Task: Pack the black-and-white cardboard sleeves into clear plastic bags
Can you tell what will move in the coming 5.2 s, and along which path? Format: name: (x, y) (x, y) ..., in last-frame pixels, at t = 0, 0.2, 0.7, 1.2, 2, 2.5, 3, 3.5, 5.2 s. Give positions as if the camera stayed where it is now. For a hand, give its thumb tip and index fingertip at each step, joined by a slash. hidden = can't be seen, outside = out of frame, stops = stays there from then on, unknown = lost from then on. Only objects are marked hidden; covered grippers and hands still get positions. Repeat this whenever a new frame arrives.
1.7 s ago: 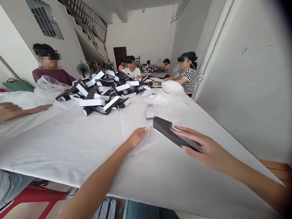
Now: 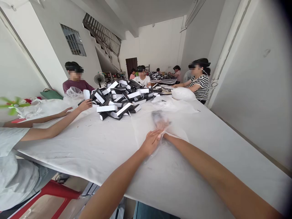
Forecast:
clear plastic bag: (161, 131) (160, 131) (161, 130) (162, 133) (162, 133) (162, 133) (162, 133) (159, 132) (158, 125)
black-and-white cardboard sleeve: (124, 109) (124, 109) (124, 109) (124, 109) (128, 106) (147, 118) (153, 129) (183, 137) (152, 119)
left hand: (161, 134)/(166, 130) (160, 134)/(165, 129) (160, 141)/(165, 144) (132, 121)/(130, 115) (132, 113)/(131, 108) (133, 116)/(138, 117) (137, 118)/(144, 123) (162, 145)/(167, 139) (155, 132)/(161, 127)

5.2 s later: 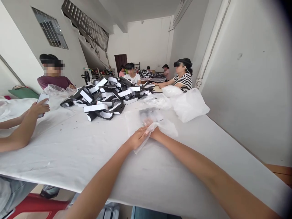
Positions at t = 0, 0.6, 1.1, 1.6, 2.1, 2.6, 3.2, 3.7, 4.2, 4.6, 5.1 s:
black-and-white cardboard sleeve: (144, 118) (150, 116) stops
black-and-white cardboard sleeve: (105, 114) (105, 114) (107, 116) (141, 114) (171, 124) (155, 159) (133, 125) (136, 119) stops
left hand: (149, 132)/(154, 127) (121, 126)/(117, 119) (114, 119)/(113, 117) (144, 134)/(149, 132) (147, 134)/(148, 124) (144, 131)/(148, 124) (147, 134)/(153, 126) (148, 136)/(154, 128) (152, 148)/(159, 145) (132, 123)/(132, 119) (122, 109)/(114, 107)
right hand: (141, 130)/(142, 129) (148, 142)/(144, 138) (149, 142)/(145, 138) (153, 139)/(149, 134) (188, 138)/(184, 138) (172, 172)/(168, 175) (139, 134)/(133, 131) (145, 136)/(137, 131) (157, 141)/(150, 140) (156, 141)/(149, 137) (156, 138)/(149, 134)

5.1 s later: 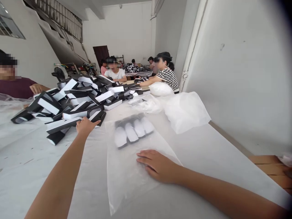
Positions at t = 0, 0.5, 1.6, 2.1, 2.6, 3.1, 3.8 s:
clear plastic bag: (137, 155) (137, 155) (137, 155) (137, 155) (137, 155) (145, 152) (147, 150)
black-and-white cardboard sleeve: (94, 116) hidden (164, 136) (167, 136) (178, 181) (178, 199) hidden
black-and-white cardboard sleeve: (100, 117) hidden (160, 198) (131, 163) (125, 171) stops
right hand: (147, 167)/(137, 161) (148, 167)/(139, 156) (171, 147)/(170, 134) (171, 150)/(172, 135) (193, 199)/(176, 161) (190, 212)/(174, 179) unknown

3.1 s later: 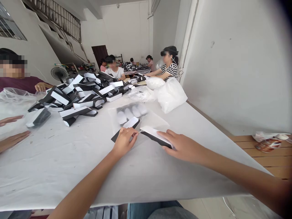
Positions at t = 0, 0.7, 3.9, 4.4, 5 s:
black-and-white cardboard sleeve: (156, 137) hidden hidden (132, 111) (132, 111)
black-and-white cardboard sleeve: (126, 128) (126, 128) (126, 128) (126, 128) (123, 123)
left hand: (136, 134)/(138, 136) (139, 137)/(141, 139) (141, 143)/(143, 146) (141, 143)/(144, 145) unknown

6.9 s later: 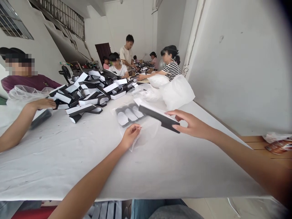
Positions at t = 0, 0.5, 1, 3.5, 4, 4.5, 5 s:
clear plastic bag: (138, 123) (135, 121) (132, 121) (133, 115) (135, 110) (133, 113) (133, 118)
black-and-white cardboard sleeve: (159, 117) (155, 130) (149, 118) (131, 109) (133, 107) (134, 106) (135, 105)
left hand: (142, 127)/(141, 129) (143, 131)/(145, 130) (139, 130)/(141, 127) (135, 134)/(134, 121) (130, 123)/(135, 118) (139, 133)/(146, 130) (141, 134)/(148, 132)
right hand: (173, 125)/(165, 115) (163, 128)/(158, 126) (154, 120)/(152, 122) (134, 115)/(135, 111) unknown

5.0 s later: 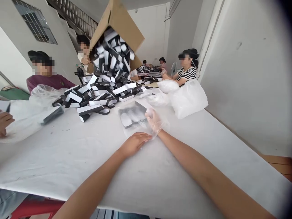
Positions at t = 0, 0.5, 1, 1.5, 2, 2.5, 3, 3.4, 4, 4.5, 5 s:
clear plastic bag: (139, 122) (143, 120) (141, 123) (145, 125) (144, 125) (145, 125) (145, 124) stops
black-and-white cardboard sleeve: (142, 109) (137, 110) (135, 112) (143, 111) (140, 112) stops
left hand: (147, 140)/(155, 138) (148, 142)/(156, 141) (149, 143)/(156, 142) (152, 147)/(159, 148) (152, 147)/(159, 149) (152, 147)/(159, 148) (152, 147)/(159, 148) stops
right hand: (146, 113)/(148, 108) (140, 119)/(141, 112) (139, 120)/(141, 115) (150, 116)/(154, 117) (145, 121)/(152, 121) (145, 122)/(150, 122) (145, 121)/(151, 122) (145, 121)/(151, 122) (145, 123)/(150, 120) (147, 118)/(150, 115) (146, 118)/(150, 118)

